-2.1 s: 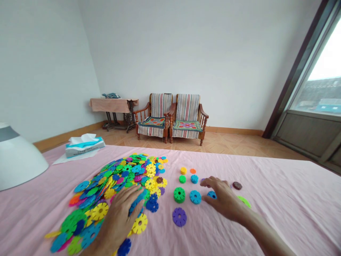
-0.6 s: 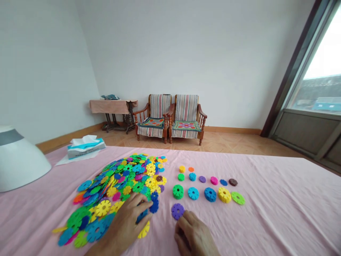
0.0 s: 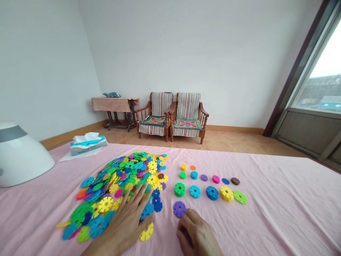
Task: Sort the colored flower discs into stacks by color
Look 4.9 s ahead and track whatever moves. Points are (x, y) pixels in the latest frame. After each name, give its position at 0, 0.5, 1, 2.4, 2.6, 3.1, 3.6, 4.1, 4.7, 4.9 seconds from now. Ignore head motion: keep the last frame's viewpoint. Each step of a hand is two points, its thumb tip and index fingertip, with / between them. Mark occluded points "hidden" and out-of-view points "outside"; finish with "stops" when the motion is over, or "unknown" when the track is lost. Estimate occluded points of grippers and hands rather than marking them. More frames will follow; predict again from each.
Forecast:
bunch of mixed-color flower discs: (136, 210) (136, 211) (135, 220) outside outside outside outside outside outside outside
yellow flower disc: hidden hidden hidden hidden hidden hidden (224, 246) (224, 246) (225, 242) (227, 238)
left hand: (151, 214)/(153, 189) (152, 213)/(155, 190) (142, 223)/(144, 193) outside/(148, 228) outside/(164, 241) outside/(212, 244) outside/(181, 223) outside/(171, 243) outside/(212, 232) outside/(215, 224)
right hand: (183, 234)/(180, 236) (183, 233)/(179, 236) (183, 231)/(180, 236) outside/(151, 227) outside/(165, 240) outside/(208, 250) outside/(232, 232) outside/(219, 229) (225, 253)/(221, 232) (229, 250)/(224, 227)

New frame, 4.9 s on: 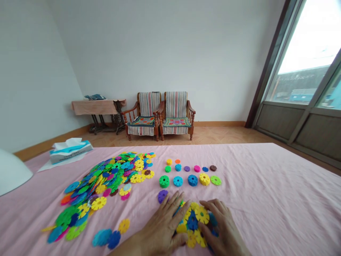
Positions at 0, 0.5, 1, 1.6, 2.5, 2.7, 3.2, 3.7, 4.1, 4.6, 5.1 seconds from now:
bunch of mixed-color flower discs: (194, 224) (182, 215) stops
yellow flower disc: (201, 215) (205, 176) stops
yellow flower disc: hidden (185, 209) (185, 209) (185, 209) (185, 209) (185, 209) (184, 209) (186, 208) (204, 201) stops
left hand: (187, 241)/(191, 205) (161, 221)/(163, 211) (158, 211)/(158, 206) (156, 212)/(158, 208) (156, 213)/(158, 209) (157, 213)/(159, 209) stops
right hand: (202, 223)/(199, 206) (204, 177)/(205, 168) (205, 179)/(206, 170) (202, 181)/(199, 173) (196, 198)/(191, 191) (193, 219)/(184, 206) (186, 218)/(184, 208) (192, 208)/(186, 205) (210, 201)/(203, 196) (212, 209)/(202, 202) (207, 207)/(203, 198)

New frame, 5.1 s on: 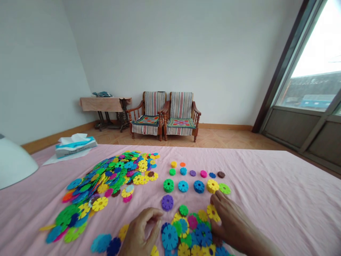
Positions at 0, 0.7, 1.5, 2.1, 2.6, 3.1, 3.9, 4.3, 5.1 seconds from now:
yellow flower disc: (213, 213) (215, 183) stops
blue flower disc: (203, 235) (203, 235) (203, 235) (203, 235) (202, 233) (202, 232) (199, 184) stops
right hand: (216, 218)/(210, 207) (219, 185)/(214, 176) (214, 187)/(210, 175) (212, 186)/(210, 174) (217, 251)/(199, 221) (217, 248)/(198, 226) (205, 189)/(200, 181) (204, 189)/(199, 181) (182, 243)/(172, 221)

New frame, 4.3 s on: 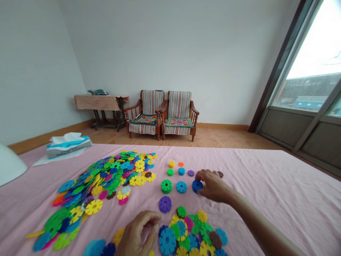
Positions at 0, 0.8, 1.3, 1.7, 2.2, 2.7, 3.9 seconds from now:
light blue flower disc: (167, 240) (167, 240) (166, 242) (181, 187) stops
right hand: (203, 190)/(197, 182) (181, 248)/(170, 224) outside/(163, 231) (185, 197)/(182, 186) (185, 193)/(183, 181) (185, 192)/(183, 180) (186, 241)/(180, 232)

